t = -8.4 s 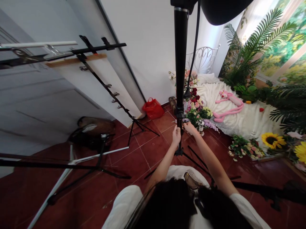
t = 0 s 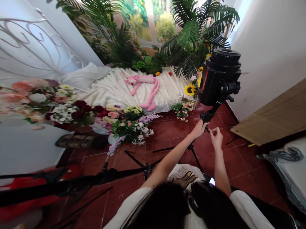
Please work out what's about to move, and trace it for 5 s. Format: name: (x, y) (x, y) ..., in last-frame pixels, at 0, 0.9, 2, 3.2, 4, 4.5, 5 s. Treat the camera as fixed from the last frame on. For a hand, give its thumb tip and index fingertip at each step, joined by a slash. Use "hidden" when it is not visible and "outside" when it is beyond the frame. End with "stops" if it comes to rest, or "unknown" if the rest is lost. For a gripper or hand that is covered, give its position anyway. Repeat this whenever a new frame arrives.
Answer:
black light stand with red-striped strobe head: (208, 116) (209, 112) (215, 107) (217, 108) (212, 108) stops
left hand: (207, 123)/(208, 122) (207, 126)/(206, 116) (208, 123)/(208, 120) (209, 123)/(208, 122) (206, 123)/(206, 121) stops
right hand: (209, 130)/(213, 132) (201, 115)/(201, 116) (203, 107)/(206, 112) (203, 108)/(208, 113) (200, 110)/(206, 113) (200, 111)/(206, 113) (203, 110)/(210, 107)

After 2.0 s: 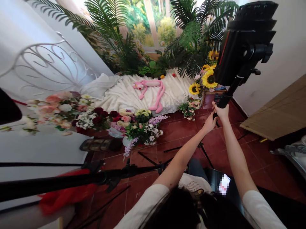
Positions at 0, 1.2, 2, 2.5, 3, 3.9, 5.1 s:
right hand: (211, 101)/(215, 106) (211, 103)/(216, 107) (209, 105)/(215, 107) (209, 105)/(215, 108) (212, 104)/(218, 101) (220, 122)/(220, 122) (220, 121)/(217, 132)

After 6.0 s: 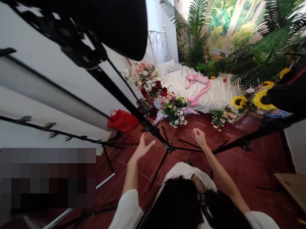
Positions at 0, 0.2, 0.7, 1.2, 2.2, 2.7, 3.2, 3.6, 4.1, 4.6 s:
black light stand with dome reflector lamp: (139, 116) (140, 117) (140, 117) (140, 118) (142, 118) (140, 118) (137, 111) (133, 105) (132, 102) (136, 102)
right hand: (194, 129)/(193, 135) (174, 122)/(174, 125) (155, 121)/(156, 124) (155, 121)/(157, 126) (155, 122)/(155, 120) (145, 131)/(144, 124) (140, 124)/(138, 117) (132, 118)/(133, 110) (159, 122)/(155, 121) (155, 121)/(156, 122)

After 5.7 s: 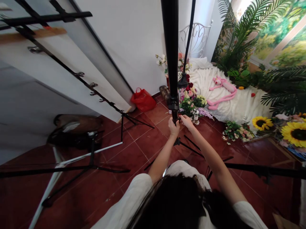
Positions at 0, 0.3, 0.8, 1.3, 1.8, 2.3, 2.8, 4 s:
black light stand with dome reflector lamp: (174, 95) (173, 95) (170, 99) (172, 96) (172, 94) (175, 94) (171, 98) (174, 113)
black light stand with red-striped strobe head: (263, 170) (263, 170) (263, 170) (263, 170) (263, 170) (263, 170) (275, 172) outside
left hand: (177, 121)/(175, 118) (177, 121)/(175, 118) (176, 121)/(174, 119) (178, 121)/(176, 120) (178, 121)/(175, 120) (179, 121)/(176, 120) (177, 125)/(172, 124) unknown
right hand: (180, 115)/(180, 119) (182, 115)/(177, 118) (181, 115)/(182, 120) (181, 115)/(184, 121) (182, 117)/(184, 122) (182, 116)/(184, 122) (243, 165)/(241, 168) (255, 167)/(258, 171)

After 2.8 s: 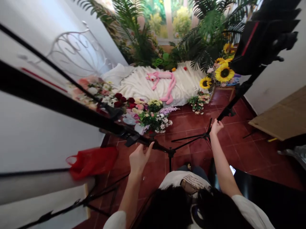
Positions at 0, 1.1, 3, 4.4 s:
black light stand with dome reflector lamp: (120, 131) (139, 139) stops
black light stand with red-striped strobe head: (230, 106) (242, 95) stops
right hand: (217, 117)/(218, 120) (223, 112)/(225, 112) (234, 115)/(236, 120) (235, 112)/(229, 122)

